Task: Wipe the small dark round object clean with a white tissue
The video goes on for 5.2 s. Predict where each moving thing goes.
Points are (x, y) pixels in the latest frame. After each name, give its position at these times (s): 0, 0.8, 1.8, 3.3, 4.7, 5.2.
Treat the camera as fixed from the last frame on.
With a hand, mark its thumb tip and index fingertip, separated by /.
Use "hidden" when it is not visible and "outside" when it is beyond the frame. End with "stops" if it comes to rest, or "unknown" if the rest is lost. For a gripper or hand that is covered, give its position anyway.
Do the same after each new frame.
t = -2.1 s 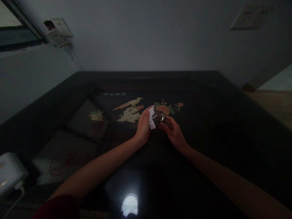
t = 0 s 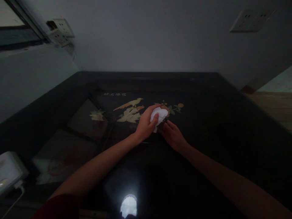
white tissue: (159, 116) (167, 119) (155, 114) (153, 112) hidden (167, 122)
small dark shiny round object: (163, 125) hidden (158, 124) stops
left hand: (160, 115)/(162, 107) (164, 117)/(168, 111) (155, 110)/(161, 111) (151, 110)/(158, 112) unknown

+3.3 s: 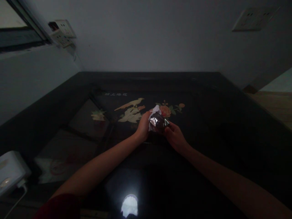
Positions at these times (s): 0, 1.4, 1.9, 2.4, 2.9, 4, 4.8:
white tissue: (154, 112) hidden (168, 122) (160, 115) (157, 112) (155, 113) (168, 124)

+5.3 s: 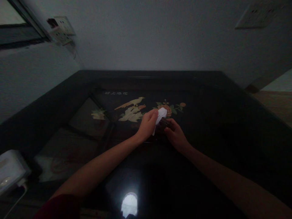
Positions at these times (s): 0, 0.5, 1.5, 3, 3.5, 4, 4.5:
white tissue: (161, 115) (160, 115) (157, 113) (156, 113) (168, 120) (162, 115) (161, 114)
small dark shiny round object: (163, 125) (163, 125) (161, 125) (160, 125) (162, 125) (163, 125) (168, 120)
left hand: (158, 111)/(164, 114) (156, 112)/(162, 114) (156, 112)/(162, 114) (153, 111)/(161, 115) (165, 119)/(171, 119) (158, 111)/(162, 116) (159, 111)/(162, 112)
right hand: (163, 128)/(164, 123) (165, 128)/(163, 123) (166, 128)/(163, 124) (166, 127)/(163, 123) (163, 126)/(163, 122) (160, 129)/(161, 118) (174, 117)/(168, 115)

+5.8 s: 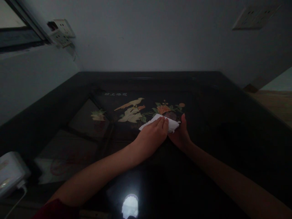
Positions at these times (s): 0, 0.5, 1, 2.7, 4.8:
white tissue: (162, 123) (172, 125) (170, 120) (171, 124) (172, 129)
left hand: (162, 129)/(168, 122) (169, 139)/(180, 127) (167, 132)/(176, 118) (167, 135)/(168, 120) (167, 140)/(169, 124)

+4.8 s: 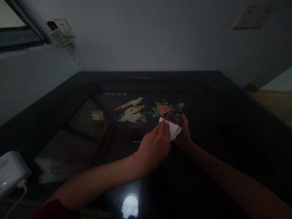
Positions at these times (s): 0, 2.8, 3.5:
left hand: (166, 139)/(169, 124) (175, 142)/(179, 125) (168, 133)/(167, 121)

